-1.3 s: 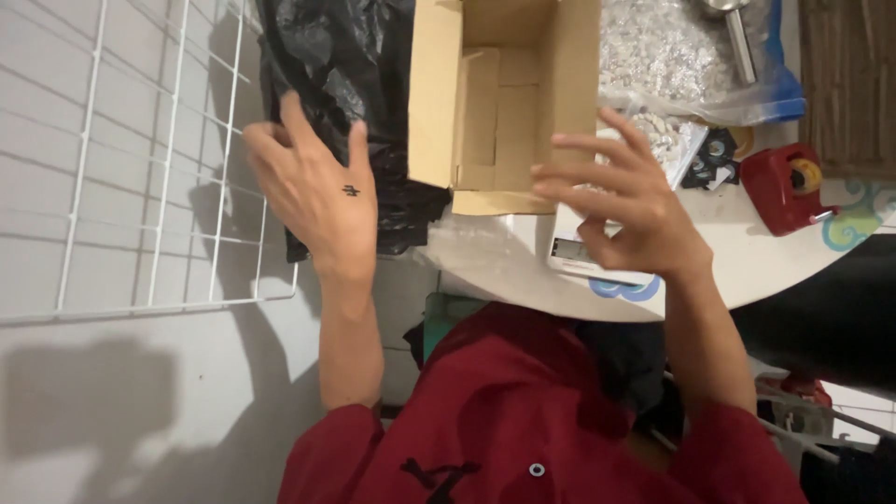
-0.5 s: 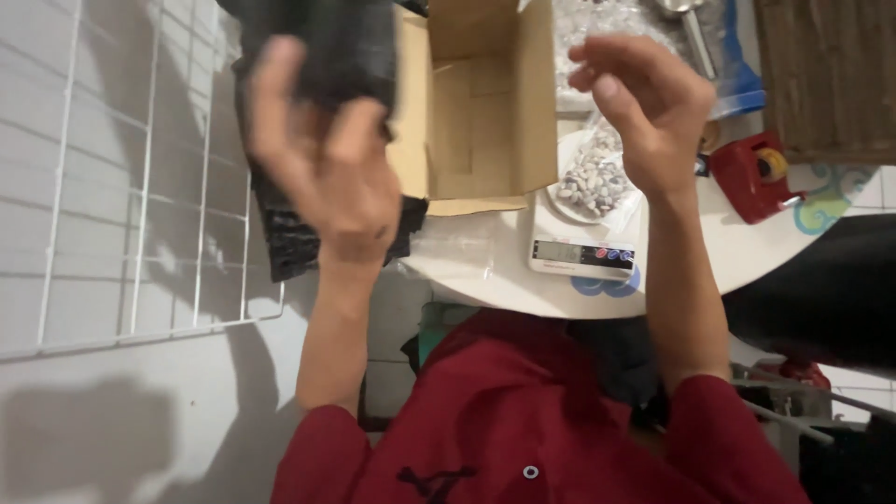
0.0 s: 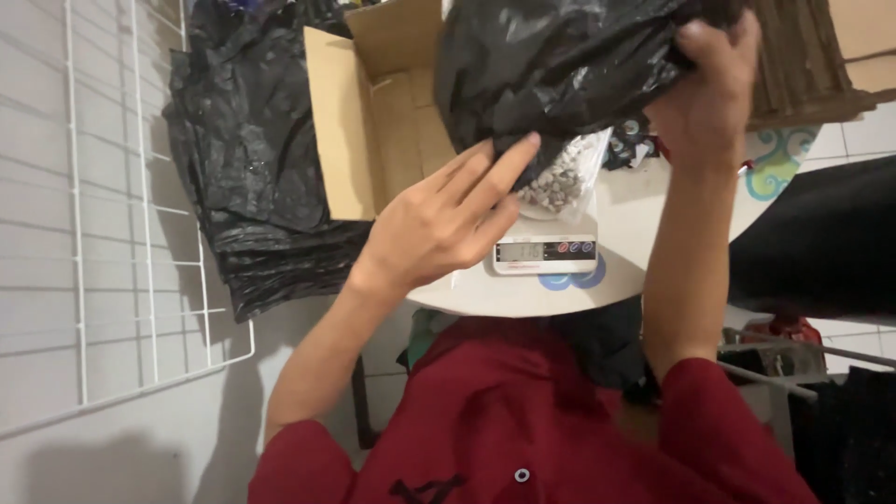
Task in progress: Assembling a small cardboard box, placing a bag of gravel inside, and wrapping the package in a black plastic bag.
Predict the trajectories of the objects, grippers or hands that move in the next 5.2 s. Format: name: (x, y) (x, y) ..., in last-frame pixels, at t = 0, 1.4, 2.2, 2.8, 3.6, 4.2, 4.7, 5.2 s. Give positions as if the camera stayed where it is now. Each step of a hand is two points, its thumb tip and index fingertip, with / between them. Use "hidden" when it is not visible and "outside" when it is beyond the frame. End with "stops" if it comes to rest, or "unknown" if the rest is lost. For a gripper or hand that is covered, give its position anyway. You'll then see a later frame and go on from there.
black plastic bag: (567, 70) (626, 86) (601, 88) (626, 86) (710, 88) (682, 24) (608, 53) (555, 53)
left hand: (525, 193)/(494, 206) (536, 88)/(527, 57) (486, 90)/(497, 63) (586, 80)/(583, 72) outside (570, 4)/outside (484, 30)/(485, 2) (491, 25)/(481, 14)
right hand: (689, 32)/(708, 2) (712, 165)/(691, 174) (674, 209)/(691, 154) (738, 101)/(779, 61) (868, 129)/(849, 164) (795, 108)/(861, 90) (741, 128)/(749, 112) (625, 178)/(633, 154)

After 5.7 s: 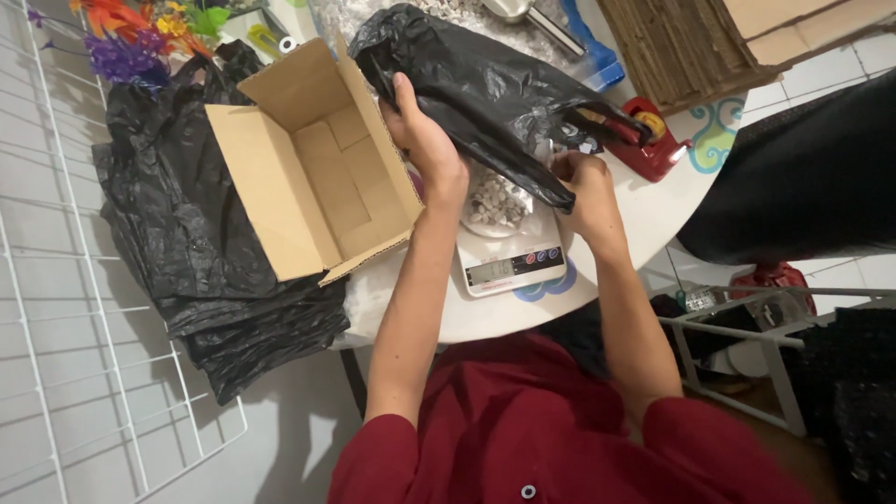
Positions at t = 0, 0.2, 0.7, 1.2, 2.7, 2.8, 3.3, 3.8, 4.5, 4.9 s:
black plastic bag: (476, 91) (475, 93) (485, 97) (525, 103) (481, 85) (489, 85) (489, 83) (509, 80) (570, 86) (548, 83)
small clear bag of gravel: (501, 199) (500, 201) (627, 208) (619, 309) (604, 234) (597, 236) (595, 212) (593, 205) hidden hidden
left hand: (393, 82)/(387, 67) (387, 83)/(377, 74) (406, 79)/(400, 82) (435, 67)/(438, 45) (516, 159)/(527, 146) (522, 154)/(536, 147) (510, 184)/(545, 150) (530, 201)/(563, 161) (613, 223)/(621, 208) (480, 70)/(426, 55)
right hand: (549, 181)/(567, 188) (537, 153)/(563, 181) (667, 178)/(658, 181) (631, 261)/(592, 241) (613, 197)/(592, 158) (604, 198)/(580, 167) (599, 173)/(574, 151) (586, 147)/(577, 155) (588, 119)/(587, 133) (605, 152)/(606, 164)

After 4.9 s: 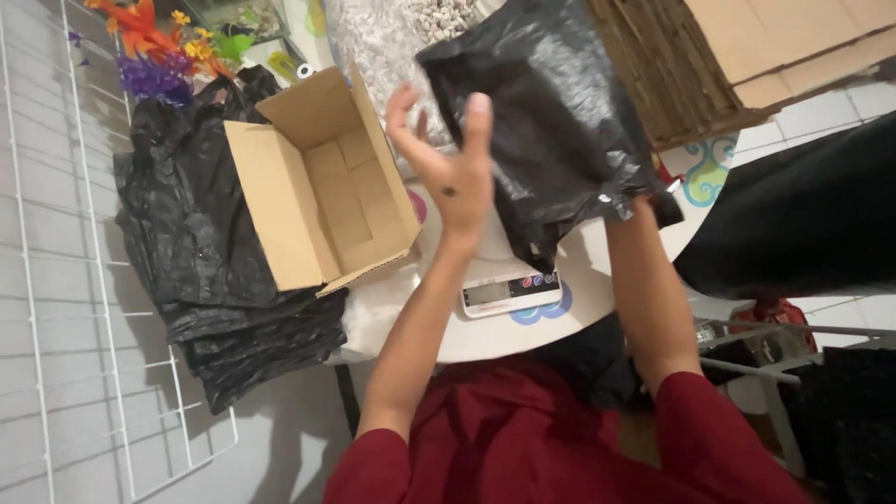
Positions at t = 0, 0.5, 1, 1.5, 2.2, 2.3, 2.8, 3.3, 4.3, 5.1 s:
black plastic bag: (543, 119) (532, 136) (541, 132) (561, 140) (571, 143) (569, 140) (506, 106) (480, 125) (492, 134) (522, 130)
left hand: (477, 105)/(429, 90) (482, 97)/(476, 83) (487, 97)/(495, 89) (535, 124)/(524, 107) (547, 141)/(520, 110) (547, 139)/(518, 109) (483, 95)/(450, 96) (479, 99)/(466, 91) (447, 100)/(450, 88) (482, 105)/(447, 68)
right hand: (599, 184)/(599, 196) (618, 193)/(622, 204) (630, 202)/(636, 214) (633, 212)/(641, 224) (579, 128)/(592, 143) (574, 123)/(587, 137) (574, 118)/(576, 131) (506, 113)/(491, 59) (511, 154)/(494, 133) (550, 151)/(531, 118)

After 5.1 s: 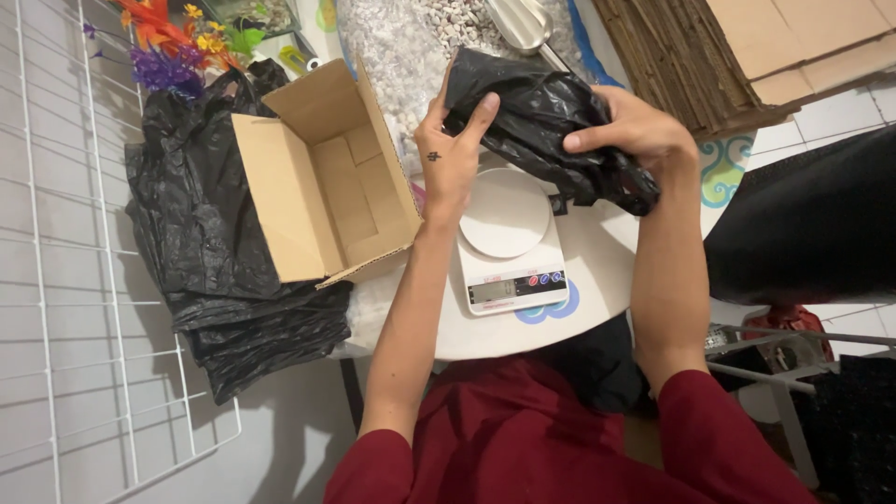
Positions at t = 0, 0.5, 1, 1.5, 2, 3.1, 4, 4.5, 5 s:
black plastic bag: (535, 123) (537, 109) (523, 106) (513, 107) (502, 104) (502, 99) (502, 94) (495, 97) (490, 98)
left hand: (494, 96)/(460, 59) (487, 97)/(466, 85) (462, 90)/(473, 74) (445, 95)/(475, 83) (424, 105)/(458, 81) (491, 130)/(466, 109) (483, 117)/(465, 113) (463, 108)/(443, 109) (456, 110)/(443, 118)
right hand: (563, 145)/(544, 112) (558, 144)/(550, 95) (545, 139)/(539, 96) (536, 150)/(533, 89) (536, 132)/(533, 79) (528, 139)/(546, 69) (530, 132)/(535, 107) (519, 131)/(522, 80) (507, 128)/(521, 77)

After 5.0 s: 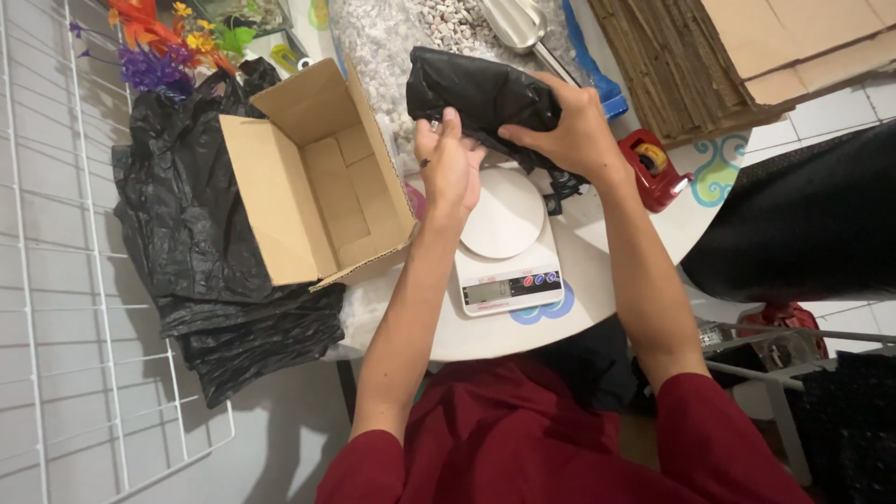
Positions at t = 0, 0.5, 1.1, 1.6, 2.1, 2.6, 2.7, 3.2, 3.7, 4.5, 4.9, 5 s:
black plastic bag: (483, 98) (467, 105) (470, 120) (466, 117) (474, 125) (474, 128) (472, 130) (478, 130) (506, 144) (569, 148) (547, 126) (547, 125)
left hand: (450, 110)/(437, 119) (428, 87)/(447, 80) (420, 92)/(428, 82) (391, 93)/(431, 62) (392, 99)/(430, 70) (399, 94)/(453, 69) (402, 93)/(474, 66) (417, 94)/(488, 80) (460, 96)/(494, 89) (543, 111)/(547, 112) (530, 108)/(515, 90) (530, 110)/(512, 90)
right hand: (500, 129)/(514, 77) (506, 126)/(492, 98) (524, 125)/(493, 113) (506, 145)/(506, 98) (564, 127)/(549, 99) (532, 137)/(525, 116) (524, 132)/(519, 123) (527, 144)/(517, 157) (549, 149)/(536, 147) (686, 161)/(632, 152) (691, 150)/(632, 86) (676, 148)/(626, 92)

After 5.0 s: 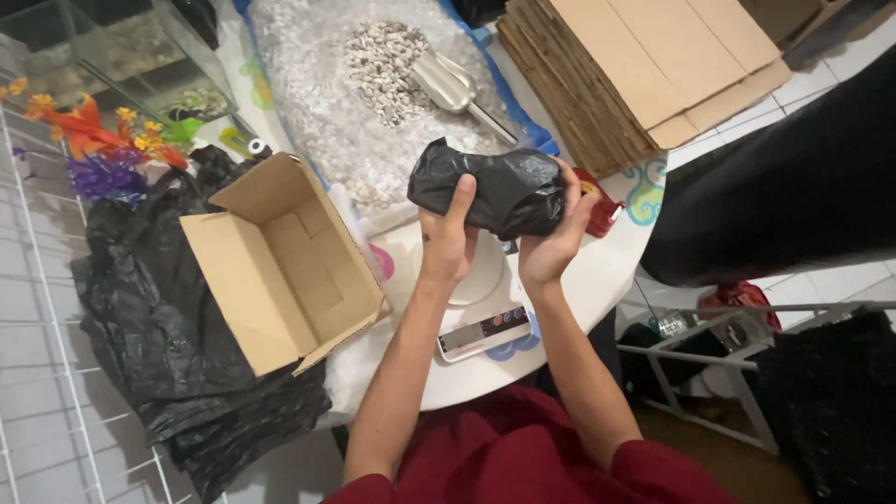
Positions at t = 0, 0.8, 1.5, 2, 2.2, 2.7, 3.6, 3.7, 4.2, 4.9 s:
black plastic bag: (490, 189) (496, 181) (481, 184) (494, 190) (492, 190) (494, 196) (490, 216) (488, 219) (511, 204) (347, 234)
left hand: (472, 176)/(454, 156) (506, 196)/(490, 165) (488, 182)/(472, 160) (502, 184)/(487, 160) (506, 181)/(491, 156) (510, 188)/(492, 166) (464, 169)/(475, 190) (457, 163)/(466, 183) (493, 199)/(457, 183) (224, 415)/(228, 374)
right hand: (600, 202)/(552, 156) (572, 179)/(542, 177) (554, 178)/(529, 163) (532, 187)/(529, 177) (532, 187)/(526, 181) (515, 212)/(537, 162) (487, 228)/(487, 204) (497, 223)/(498, 215) (517, 203)/(515, 210) (364, 221)/(357, 226)

